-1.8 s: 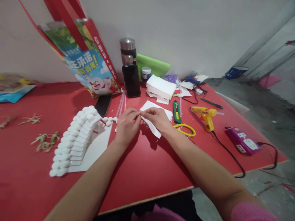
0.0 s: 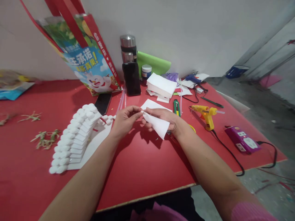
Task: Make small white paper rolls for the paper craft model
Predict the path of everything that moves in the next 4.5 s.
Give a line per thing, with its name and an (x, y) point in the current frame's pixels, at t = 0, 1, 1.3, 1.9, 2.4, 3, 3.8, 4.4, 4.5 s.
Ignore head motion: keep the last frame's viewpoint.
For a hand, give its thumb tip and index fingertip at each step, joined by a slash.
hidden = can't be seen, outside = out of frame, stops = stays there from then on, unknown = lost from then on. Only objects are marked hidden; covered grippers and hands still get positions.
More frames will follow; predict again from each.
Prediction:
white tissue paper piece: (158, 125) (149, 125) (148, 126) (150, 125) (150, 126) (151, 122) (142, 110) stops

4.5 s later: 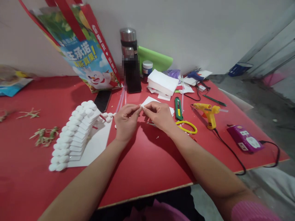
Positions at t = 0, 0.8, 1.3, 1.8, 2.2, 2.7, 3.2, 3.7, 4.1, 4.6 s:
white tissue paper piece: (142, 107) (144, 106) (143, 108) (142, 108) (141, 108) (143, 108) (143, 108) (151, 115) (143, 108) (147, 109)
right hand: (141, 108)/(143, 114) (140, 107)/(145, 112) (142, 109)/(145, 113) (144, 110)/(145, 116) (142, 110)/(143, 115) (144, 110)/(144, 115) (144, 110)/(145, 113) (146, 102)/(143, 109) (142, 111)/(144, 111) (143, 109)/(145, 113)

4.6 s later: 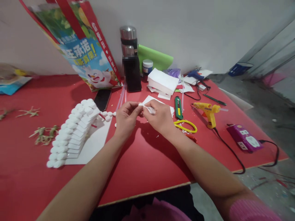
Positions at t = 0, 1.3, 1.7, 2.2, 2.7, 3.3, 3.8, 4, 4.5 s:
left hand: (143, 106)/(141, 106) (148, 110)/(145, 107) (148, 111)/(142, 110) (147, 111)/(143, 108) (148, 111)/(144, 109) (148, 110)/(144, 109) (148, 110)/(143, 109) (147, 110)/(142, 109) (148, 114)/(139, 111)
right hand: (143, 107)/(145, 112) (145, 108)/(148, 111) (147, 111)/(146, 113) (147, 100)/(142, 109) (144, 113)/(143, 109) (145, 109)/(145, 112) (146, 109)/(147, 114) (145, 108)/(147, 111) (146, 111)/(145, 115)

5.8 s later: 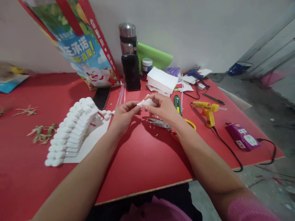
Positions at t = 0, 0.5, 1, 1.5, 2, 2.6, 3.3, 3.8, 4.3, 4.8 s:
white tissue paper piece: (147, 103) (147, 103) (149, 107) (148, 110) (144, 106) (143, 109) (142, 109) (144, 107) stops
left hand: (143, 106)/(142, 105) (144, 108)/(143, 107) (146, 108)/(145, 107) (148, 110)/(148, 109) (146, 108)/(145, 108) (147, 112)/(141, 109) (149, 113)/(142, 110) (149, 111)/(147, 107) (146, 108)/(148, 105) (147, 108)/(150, 107)
right hand: (146, 109)/(146, 102) (146, 109)/(145, 99) (154, 98)/(153, 98) (145, 106)/(146, 112) (145, 107)/(147, 112) (144, 109)/(146, 114) (144, 109)/(145, 113) (145, 108)/(146, 111) (149, 97)/(144, 106) (145, 103)/(147, 109)

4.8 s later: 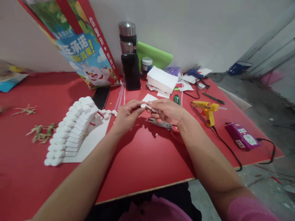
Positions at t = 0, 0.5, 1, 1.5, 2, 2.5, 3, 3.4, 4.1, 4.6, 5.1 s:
left hand: (147, 108)/(149, 106) (147, 108)/(149, 106) (147, 108)/(148, 106) (147, 108)/(144, 105) (147, 111)/(141, 107) (147, 111)/(144, 108) (145, 110)/(145, 108) (142, 106)/(144, 106) (144, 107)/(147, 105) (143, 106)/(146, 105) (146, 106)/(143, 105)
right hand: (144, 103)/(147, 108) (143, 108)/(149, 114) (146, 107)/(150, 114) (145, 107)/(149, 114) (144, 110)/(144, 115) (144, 108)/(148, 116) (144, 108)/(146, 116) (144, 100)/(142, 110) (140, 106)/(144, 110) (144, 107)/(147, 111) (145, 105)/(147, 111)

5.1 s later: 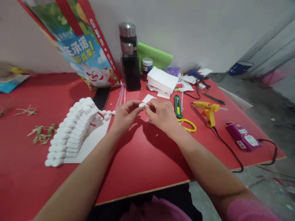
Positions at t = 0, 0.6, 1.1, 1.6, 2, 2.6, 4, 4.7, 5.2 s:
white tissue paper piece: (142, 105) (141, 107) (141, 107) (140, 106) (137, 108) (145, 113) (146, 112) (144, 111) (143, 110)
left hand: (146, 107)/(144, 105) (146, 110)/(143, 108) (146, 109)/(144, 106) (143, 107)/(139, 106) (140, 106)/(140, 110) (147, 112)/(144, 116) (149, 112)/(146, 114) (151, 114)/(143, 111) (149, 112)/(145, 110)
right hand: (145, 106)/(147, 111) (146, 110)/(146, 113) (144, 107)/(146, 112) (144, 113)/(144, 112) (144, 105)/(143, 106) (146, 112)/(146, 114) (148, 111)/(151, 112) (146, 112)/(147, 113) (146, 111)/(147, 113)

